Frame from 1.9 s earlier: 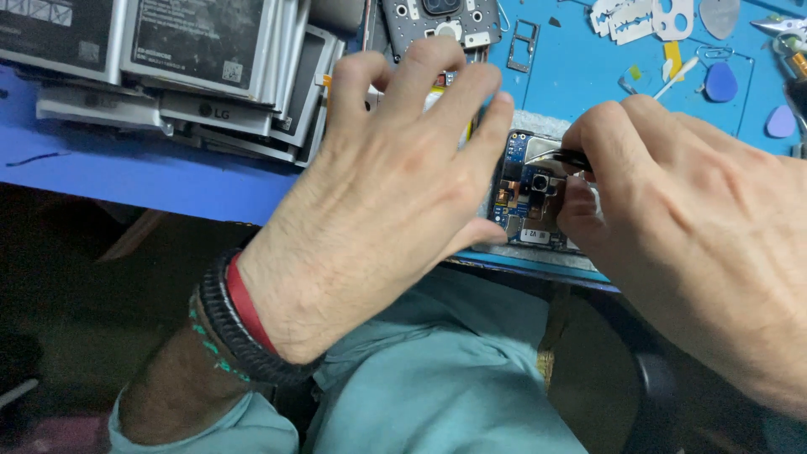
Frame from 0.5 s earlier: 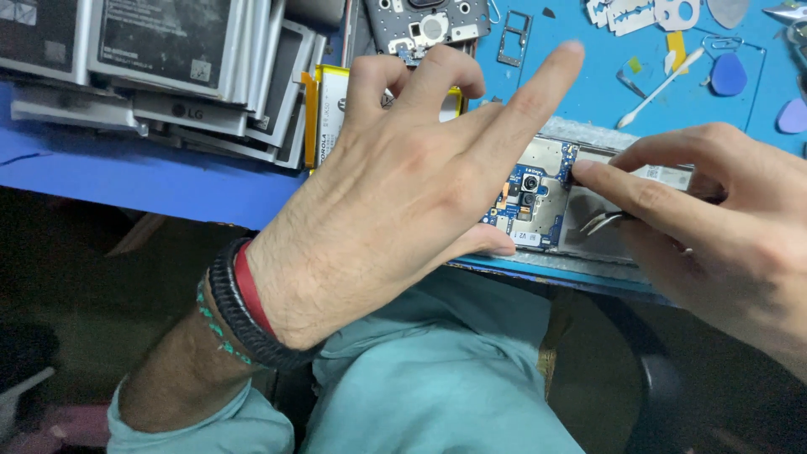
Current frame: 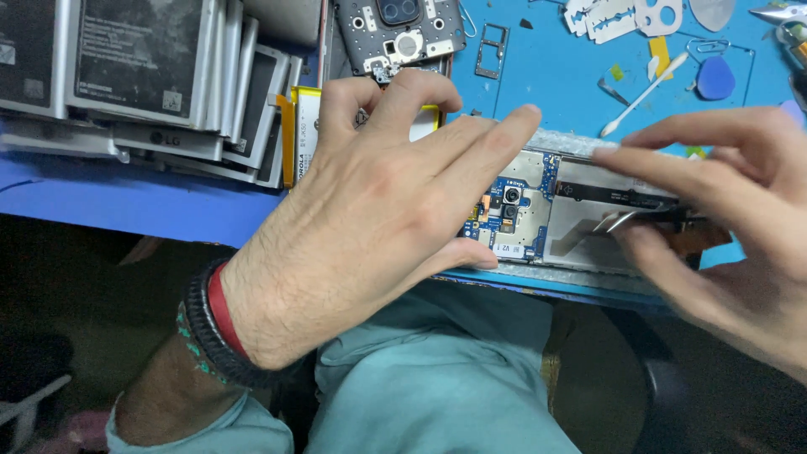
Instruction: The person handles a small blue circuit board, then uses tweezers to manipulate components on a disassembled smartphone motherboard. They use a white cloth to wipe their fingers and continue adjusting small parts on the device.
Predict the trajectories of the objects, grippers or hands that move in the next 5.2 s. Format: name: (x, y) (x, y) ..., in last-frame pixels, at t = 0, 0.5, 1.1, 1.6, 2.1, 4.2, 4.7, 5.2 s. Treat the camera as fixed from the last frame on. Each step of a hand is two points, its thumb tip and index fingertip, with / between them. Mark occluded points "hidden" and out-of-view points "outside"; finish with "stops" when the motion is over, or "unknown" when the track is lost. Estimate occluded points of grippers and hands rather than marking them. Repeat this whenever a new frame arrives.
black metal tweezers: (656, 217) (674, 146) (608, 166) (595, 167) (600, 164) hidden hidden outside
white cloth: hidden hidden hidden hidden hidden hidden outside (677, 426)
left hand: (484, 274)/(524, 117) (510, 276)/(499, 136) (508, 277)/(495, 138) (509, 273)/(491, 139) (510, 271)/(489, 139) outside outside outside/(719, 429)
right hand: (632, 224)/(606, 158) (679, 160)/(652, 120) (629, 181)/(596, 144) (612, 166)/(583, 149) (633, 173)/(591, 145) unknown

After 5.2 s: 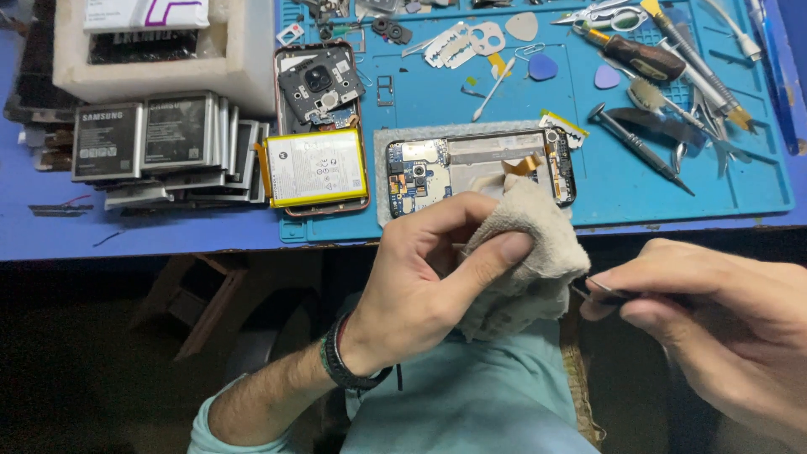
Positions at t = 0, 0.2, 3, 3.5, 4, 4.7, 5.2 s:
black metal tweezers: (620, 295) (605, 261) hidden (509, 135) (582, 141) (499, 143) (497, 150)
white cloth: (523, 259) (526, 251) (385, 240) stops
left hand: (523, 247)/(528, 239) (503, 241)/(496, 263) (430, 225)/(365, 133) (427, 222)/(367, 145) (343, 145)/(363, 156) (350, 148)/(369, 158) (345, 163)/(364, 171)
right hand: (627, 304)/(594, 275) (609, 275)/(594, 252) unknown

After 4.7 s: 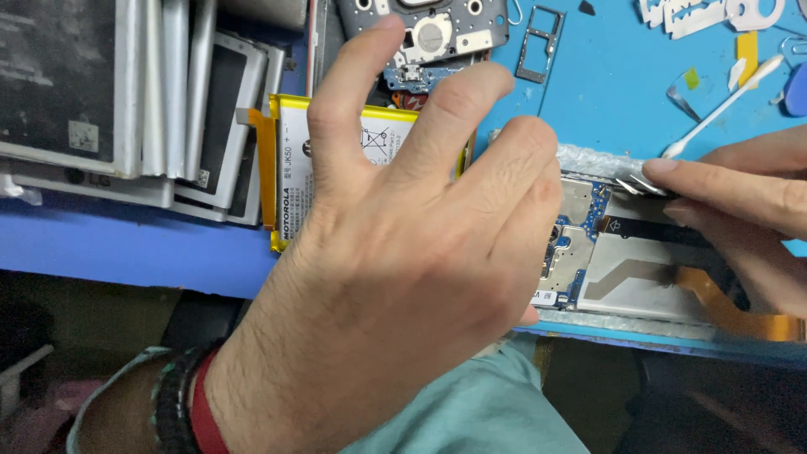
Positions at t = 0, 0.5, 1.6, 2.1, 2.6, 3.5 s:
black metal tweezers: (662, 190) (648, 196) (654, 181) (791, 134) (687, 201) (647, 194)
left hand: (477, 207)/(498, 222) (455, 229)/(479, 242) (473, 223)/(497, 243) (477, 194)/(504, 217) (521, 191)/(541, 188) (518, 278)/(530, 179)
right hand: (688, 206)/(651, 161) (677, 209)/(643, 169) (680, 204)/(652, 154) (759, 187)/(752, 99) (716, 224)/(696, 165) (691, 245)/(654, 171)

